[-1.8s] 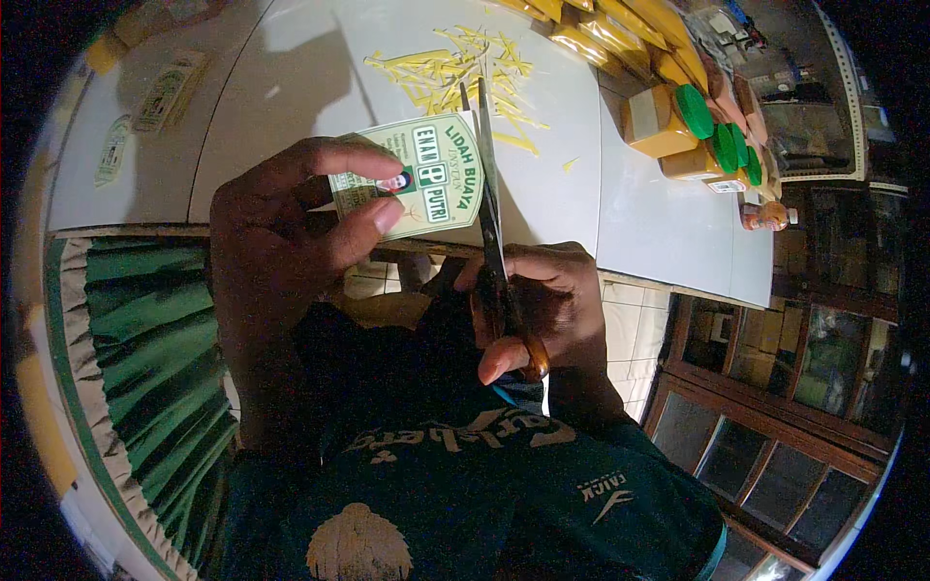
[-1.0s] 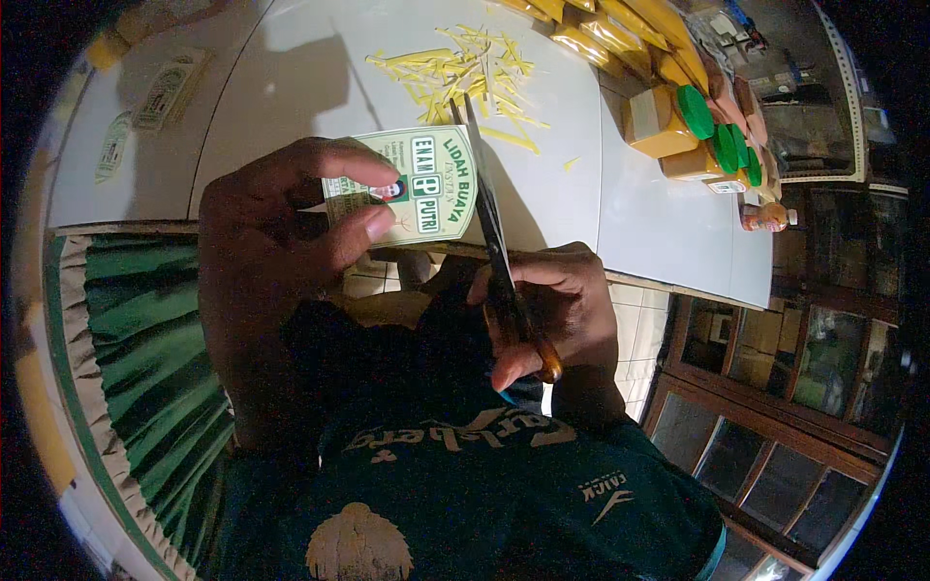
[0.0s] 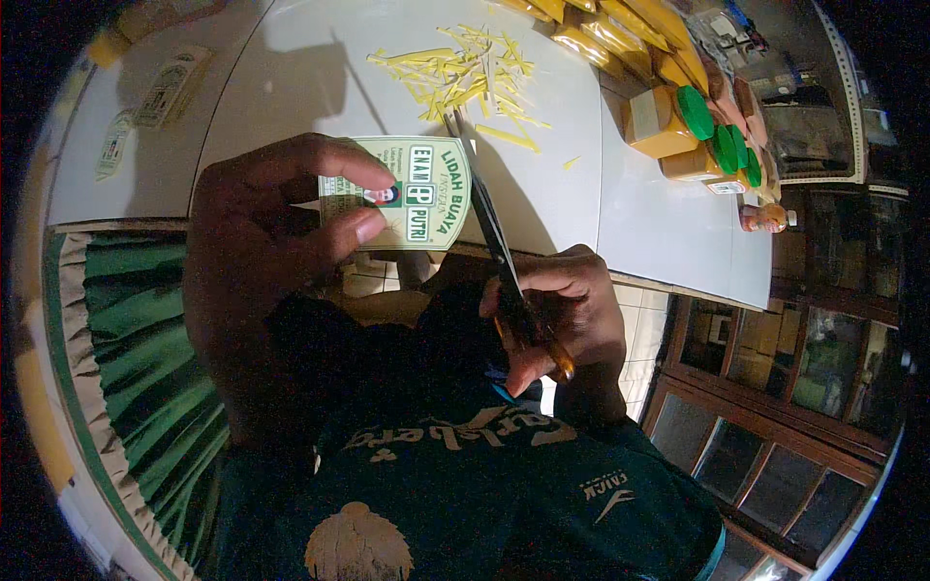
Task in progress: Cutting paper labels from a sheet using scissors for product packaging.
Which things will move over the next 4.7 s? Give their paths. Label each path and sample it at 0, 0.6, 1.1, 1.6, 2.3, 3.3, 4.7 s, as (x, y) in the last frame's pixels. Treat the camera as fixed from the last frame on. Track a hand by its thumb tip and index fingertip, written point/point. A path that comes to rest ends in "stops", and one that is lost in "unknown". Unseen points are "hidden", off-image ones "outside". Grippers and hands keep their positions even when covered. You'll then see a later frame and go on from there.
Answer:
scissors with amber handles: (506, 276) (508, 269) (562, 192) (542, 185) (522, 191) (505, 195) (524, 282)
green Lidah Buaya paper label: (394, 192) (401, 181) (344, 141) (96, 161) (117, 140) hidden (113, 145)
green Lidah Buaya paper label: (170, 86) (170, 86) (170, 86) (170, 86) (170, 86) (165, 50) (378, 150)
left hand: (366, 229)/(375, 185) (368, 218)/(380, 176) (345, 171)/(312, 99) (137, 139)/(110, 144) (134, 142)/(134, 104) (157, 115)/(148, 89) (325, 195)/(310, 135)
right hand: (508, 399)/(494, 302) (512, 391)/(498, 295) (536, 246)/(515, 199) (513, 244)/(505, 202) (484, 249)/(491, 210) (470, 262)/(489, 217) (477, 344)/(526, 324)

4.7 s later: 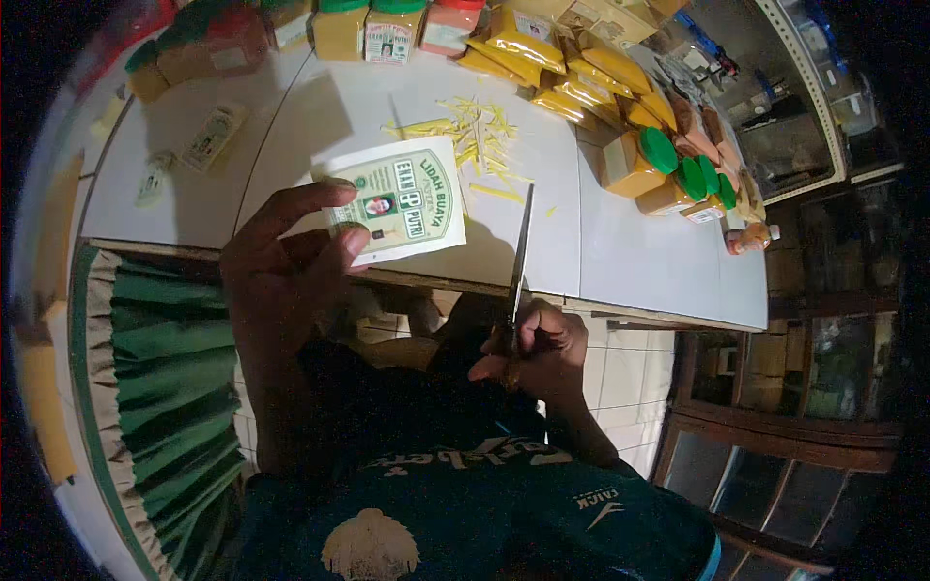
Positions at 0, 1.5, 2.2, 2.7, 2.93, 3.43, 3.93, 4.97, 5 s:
scissors with amber handles: (514, 312) (492, 328) (498, 319) (494, 318) (494, 314) (500, 275) (503, 275) (497, 307) (498, 307)
green Lidah Buaya paper label: (392, 200) (408, 202) (440, 215) (438, 211) (437, 210) (435, 217) (408, 199) (432, 211) (432, 211)
left hand: (352, 235)/(341, 190) (362, 236)/(351, 187) (389, 249)/(386, 202) (394, 248)/(392, 200) (394, 246)/(387, 200) (393, 242)/(405, 205) (376, 220)/(377, 191) (398, 258)/(407, 206) (397, 260)/(407, 208)
right hand: (476, 368)/(518, 349) (490, 428)/(473, 325) (480, 413)/(481, 314) (482, 404)/(480, 319) (478, 401)/(481, 322) (487, 342)/(490, 283) (517, 362)/(481, 291) (495, 405)/(487, 314) (494, 405)/(486, 315)

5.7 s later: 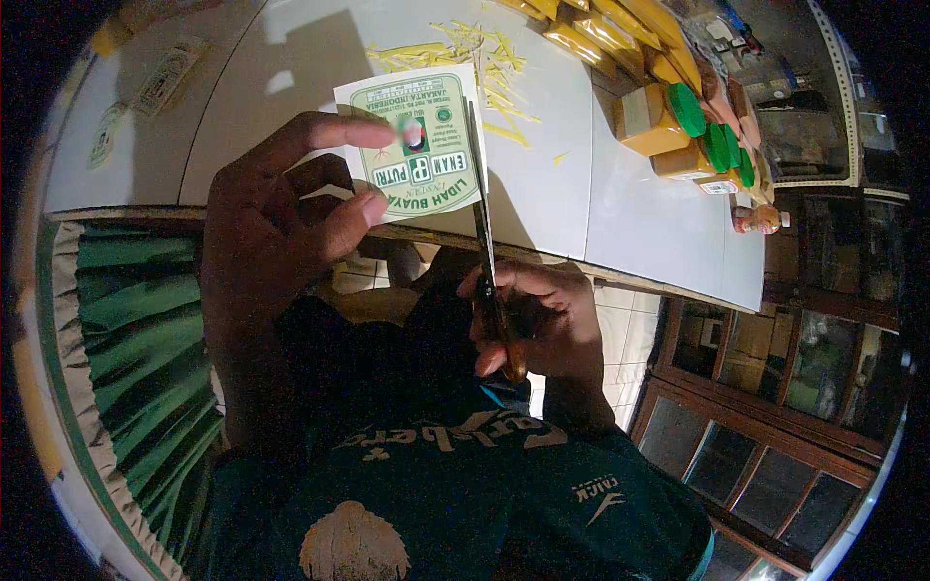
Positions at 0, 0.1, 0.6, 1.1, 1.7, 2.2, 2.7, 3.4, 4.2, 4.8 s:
scissors with amber handles: (487, 264) (486, 264) (486, 270) (494, 271) (491, 266) (493, 247) (553, 172) (488, 270) (483, 256) (485, 258)
green Lidah Buaya paper label: (413, 142) (412, 142) (418, 146) (430, 170) (430, 172) (436, 175) (396, 133) (404, 145) (408, 145) (412, 143)
left hand: (365, 205)/(380, 141) (365, 202)/(381, 137) (367, 210)/(382, 146) (380, 224)/(398, 163) (384, 226)/(400, 161) (389, 222)/(406, 164) (363, 167)/(364, 134) (383, 189)/(379, 151) (387, 190)/(380, 151) (394, 190)/(383, 145)
right hand: (471, 368)/(474, 281) (469, 362)/(477, 279) (472, 375)/(472, 284) (479, 379)/(477, 282) (473, 370)/(476, 280) (470, 337)/(476, 266) (625, 255)/(490, 192) (480, 383)/(473, 267) (461, 379)/(462, 264) (467, 373)/(466, 276)

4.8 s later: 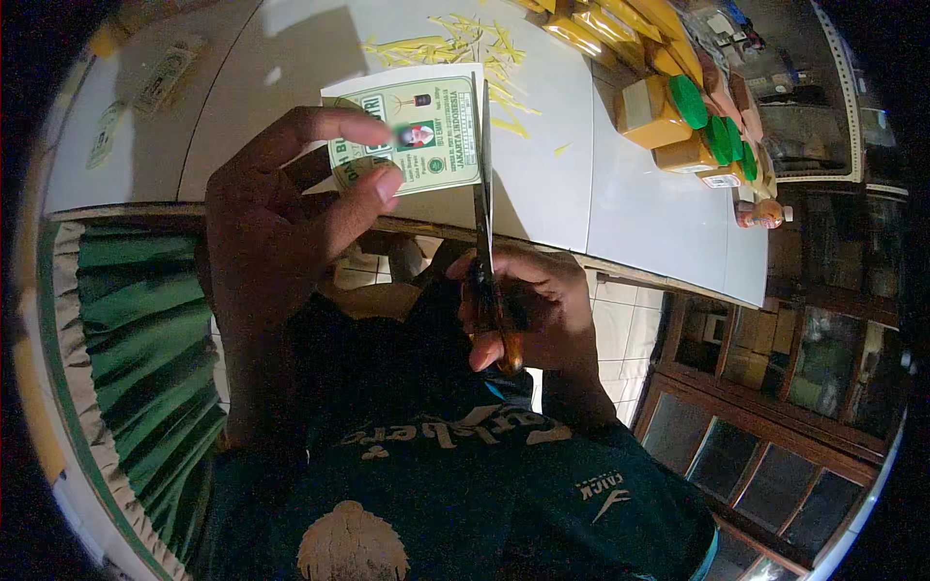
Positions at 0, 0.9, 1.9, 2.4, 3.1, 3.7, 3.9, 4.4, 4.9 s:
scissors with amber handles: (484, 250) (481, 247) (470, 265) (481, 263) stops
green Lidah Buaya paper label: (407, 134) (409, 132) (389, 118) (395, 139) (401, 140) stops
left hand: (390, 182)/(378, 136) (389, 172)/(379, 130) (374, 150)/(363, 112) (383, 187)/(380, 131) (388, 190)/(386, 130) (388, 193)/(389, 132) (387, 192)/(390, 132) (389, 195)/(395, 138) (388, 193)/(390, 131)
right hand: (466, 367)/(464, 269) (459, 343)/(475, 266) (462, 373)/(445, 262) (470, 399)/(454, 291) (463, 369)/(459, 276) (471, 378)/(464, 288) (477, 382)/(468, 281) (475, 380)/(471, 289) (474, 376)/(480, 267)

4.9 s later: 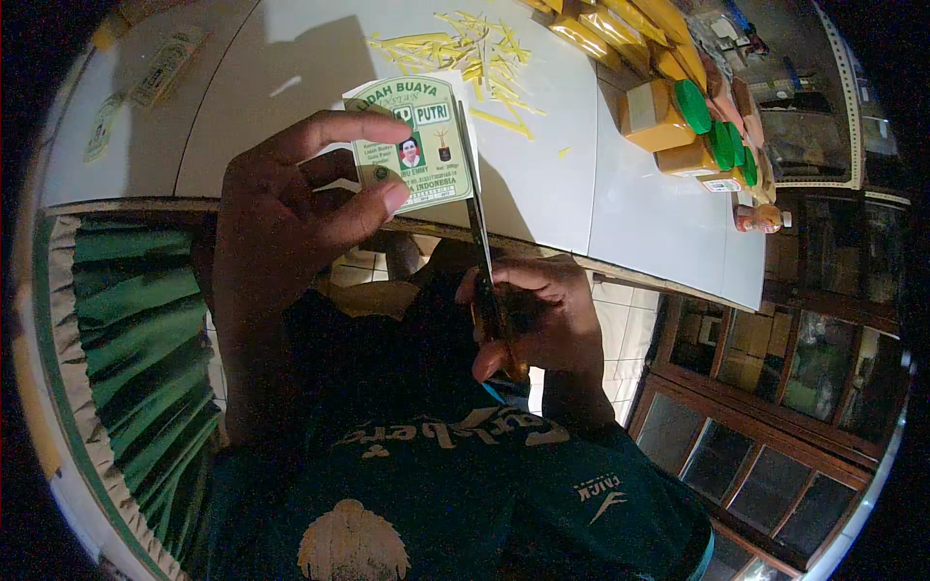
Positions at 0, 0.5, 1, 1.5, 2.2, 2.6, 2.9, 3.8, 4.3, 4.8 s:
scissors with amber handles: (484, 267) (482, 255) (500, 189) (499, 240) (508, 246) (508, 250) (510, 249) (509, 258) stops
green Lidah Buaya paper label: (408, 145) (414, 150) (415, 137) (415, 141) (413, 176) (417, 184) (417, 183) (411, 185) stops
left hand: (393, 193)/(396, 130) (398, 197)/(399, 138) (402, 182)/(401, 128) (391, 183)/(400, 132) (391, 193)/(411, 158) (394, 205)/(421, 169) (399, 202)/(420, 165) (387, 204)/(411, 175) stops
right hand: (475, 377)/(483, 269) (458, 353)/(466, 279) (466, 276)/(477, 220) (516, 360)/(464, 253) (496, 399)/(482, 270) (504, 399)/(487, 268) (506, 401)/(483, 270) (518, 398)/(494, 283) (528, 395)/(496, 289) (524, 389)/(497, 290)

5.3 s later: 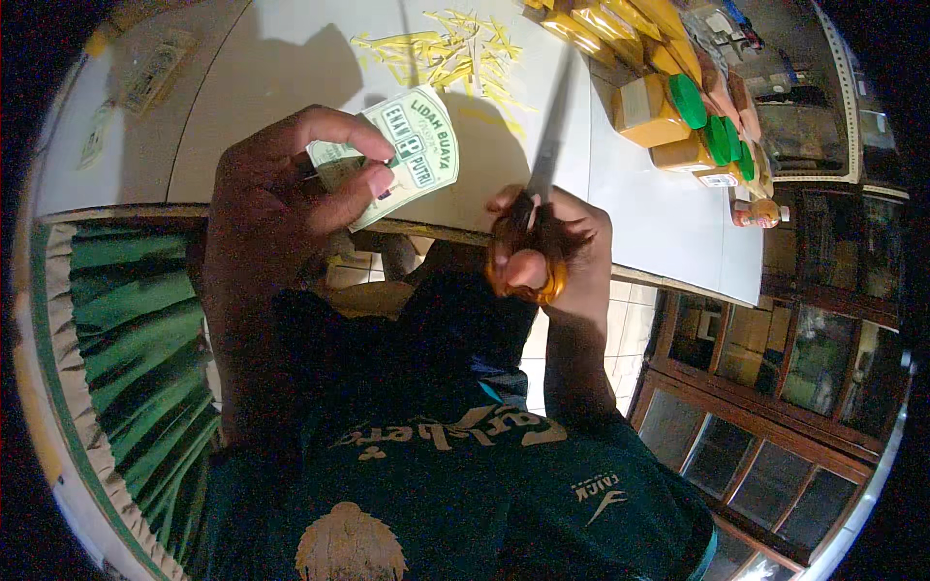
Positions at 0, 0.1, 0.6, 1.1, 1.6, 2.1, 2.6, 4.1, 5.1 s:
scissors with amber handles: (539, 192) (549, 197) (533, 194) (503, 231) (492, 264) (478, 267) (475, 261) (472, 261) (476, 273)
left hand: (376, 175)/(378, 155) (373, 174)/(371, 155) (385, 170)/(387, 146) (379, 177)/(378, 155) (378, 209)/(373, 160) (387, 223)/(373, 178) (390, 221)/(380, 181) (386, 221)/(377, 178) (382, 222)/(370, 175)
right hand: (487, 301)/(493, 205) (548, 303)/(511, 215) (514, 286)/(483, 200) (458, 295)/(475, 219) (462, 403)/(457, 268) (440, 428)/(433, 283) (433, 415)/(437, 275) (435, 410)/(432, 285) (459, 425)/(440, 296)

